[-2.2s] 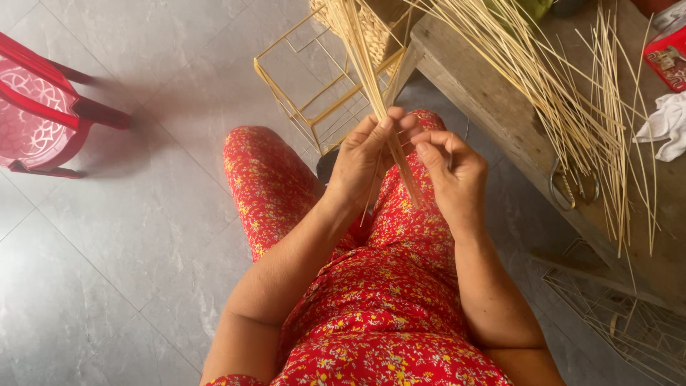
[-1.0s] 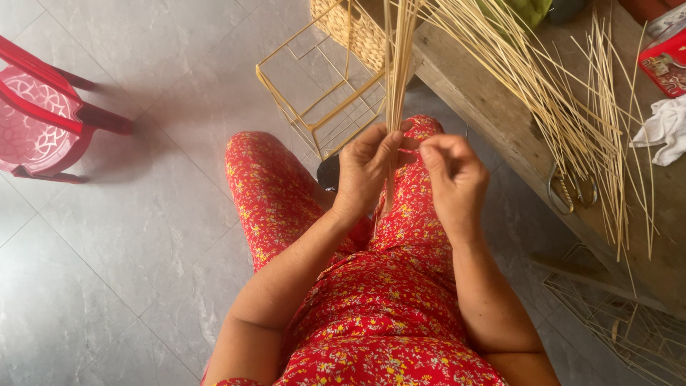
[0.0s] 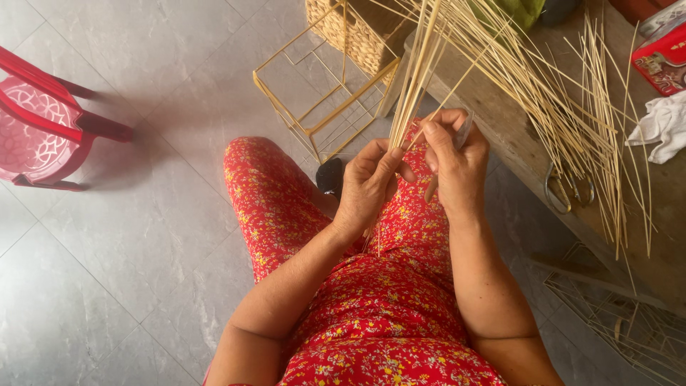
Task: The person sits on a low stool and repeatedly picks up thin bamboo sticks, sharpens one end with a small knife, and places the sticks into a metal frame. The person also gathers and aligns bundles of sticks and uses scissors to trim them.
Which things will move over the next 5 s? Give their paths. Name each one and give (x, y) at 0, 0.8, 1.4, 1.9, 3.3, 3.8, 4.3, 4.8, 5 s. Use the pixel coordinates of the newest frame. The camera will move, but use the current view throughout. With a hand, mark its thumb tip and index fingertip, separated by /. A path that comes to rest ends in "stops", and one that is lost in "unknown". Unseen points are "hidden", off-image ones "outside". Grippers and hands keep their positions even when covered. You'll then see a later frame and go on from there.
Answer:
bundle of thin bamboo sticks: (403, 118) (435, 107) (412, 120) (389, 117) (429, 126) (413, 124) (411, 124) (414, 125) (418, 128)
small knife with wooden handle: (450, 155) (452, 137) (462, 150) (480, 149) (464, 149) (466, 151) (496, 148) (484, 141) (489, 133)
single thin bamboo stick: (442, 105) (455, 103) (466, 102) (492, 101) (471, 110) (463, 123) (469, 114) (476, 115) (481, 122)
left hand: (395, 151)/(407, 150) (404, 159)/(406, 133) (394, 151)/(399, 130) (382, 147)/(403, 146) (407, 160)/(420, 166) (400, 155)/(412, 161) (398, 158)/(403, 164) (401, 163)/(405, 166) (405, 164)/(405, 166)
right hand: (431, 122)/(429, 127) (424, 116)/(427, 116) (445, 116)/(435, 124) (477, 109)/(464, 123) (438, 121)/(436, 129) (448, 121)/(440, 130) (480, 113)/(494, 98) (459, 111)/(461, 95) (459, 105)/(461, 103)

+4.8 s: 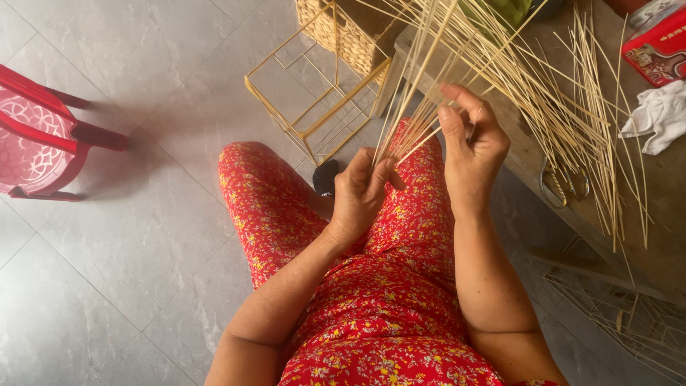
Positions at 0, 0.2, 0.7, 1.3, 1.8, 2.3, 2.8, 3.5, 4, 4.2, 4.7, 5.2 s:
bundle of thin bamboo sticks: (401, 124) (405, 127) (400, 128) (352, 109) (388, 122) (371, 118) (391, 98) (425, 98) (381, 113) (375, 113) (363, 98) (362, 107)
small knife with wooden handle: (469, 137) (475, 129) (505, 131) (573, 142) (442, 165) (439, 166) (421, 115) (424, 143) hidden hidden hidden hidden
single thin bamboo stick: (461, 112) (466, 119) (482, 116) (529, 115) hidden hidden hidden hidden hidden hidden hidden hidden
left hand: (390, 163)/(394, 166) (393, 164)/(394, 166) (387, 163)/(393, 163) (351, 137)/(367, 146) (385, 150)/(400, 165) (368, 131)/(382, 145) (379, 103)/(391, 115) (375, 139)/(397, 101) (385, 135)/(390, 131) (380, 137)/(385, 131) (378, 136)/(378, 122) (378, 139)/(377, 125)
right hand: (443, 109)/(445, 93) (443, 103)/(445, 100) (486, 91)/(479, 107) (617, 82)/(600, 95) (439, 121)/(426, 140) (433, 124)/(429, 130) (404, 103)/(403, 105) (403, 133)/(397, 133) (388, 141)/(384, 134) (397, 136)/(402, 134) (396, 136)/(393, 138) (389, 161)/(392, 174)

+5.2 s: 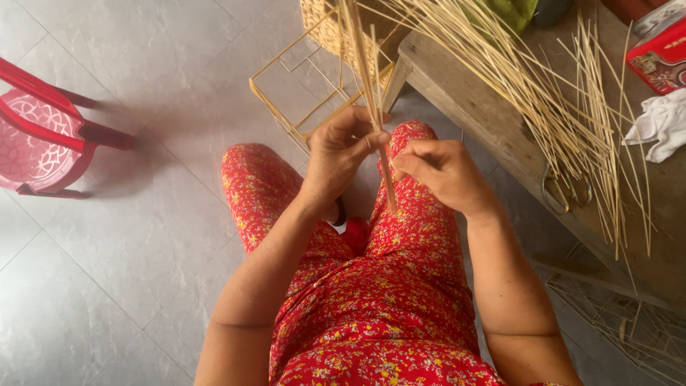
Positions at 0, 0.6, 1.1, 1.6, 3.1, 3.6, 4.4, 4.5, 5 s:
bundle of thin bamboo sticks: (372, 107) (380, 120) (372, 115) (327, 93) (331, 113) (328, 118) (342, 131) (340, 131) (330, 120)
small knife with wooden handle: hidden (447, 152) hidden hidden (621, 211) stops
metal scissors: (562, 177) (562, 177) (562, 177) (562, 177) (554, 168) (563, 207) (479, 167) (477, 166) (497, 155)
left hand: (387, 139)/(386, 126) (385, 146)/(391, 127) (387, 148)/(389, 134) (348, 109)/(347, 104) (321, 110)/(322, 106) (314, 118)/(316, 114) (331, 129)/(332, 127) (330, 130)/(332, 127) (338, 133)/(351, 113)
right hand: (398, 161)/(399, 175) (416, 150)/(417, 177) (384, 138)/(383, 153) (542, 143)/(537, 146) (545, 190)/(569, 171) (555, 223)/(568, 202) (456, 192)/(458, 168) (455, 192)/(458, 172) (479, 173)/(487, 143)

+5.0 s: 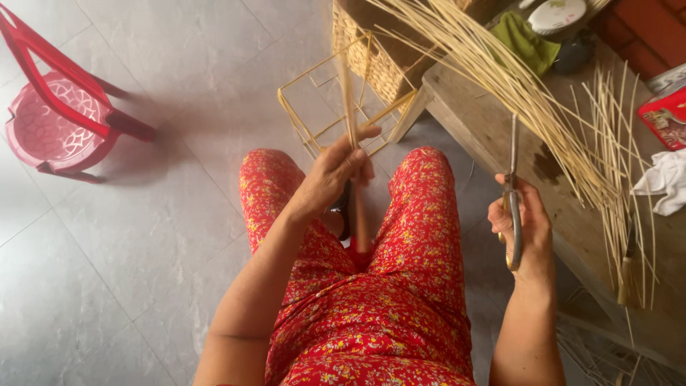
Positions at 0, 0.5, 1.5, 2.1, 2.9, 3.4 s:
bundle of thin bamboo sticks: (353, 137) (391, 147) (397, 162) (397, 164) (353, 135) (341, 137)
metal scissors: (512, 193) (525, 164) (517, 171) (519, 165) (565, 243) (497, 223)
left hand: (359, 151)/(373, 133) (373, 170)/(390, 163) (376, 179)/(389, 174) (379, 180)/(371, 190) (356, 152)/(364, 145) (342, 149)/(352, 143)
right hand: (492, 207)/(502, 179) (506, 184)/(508, 151) (482, 206)/(495, 153) (489, 181)/(492, 155) (524, 237)/(541, 231) (463, 224)/(477, 213)

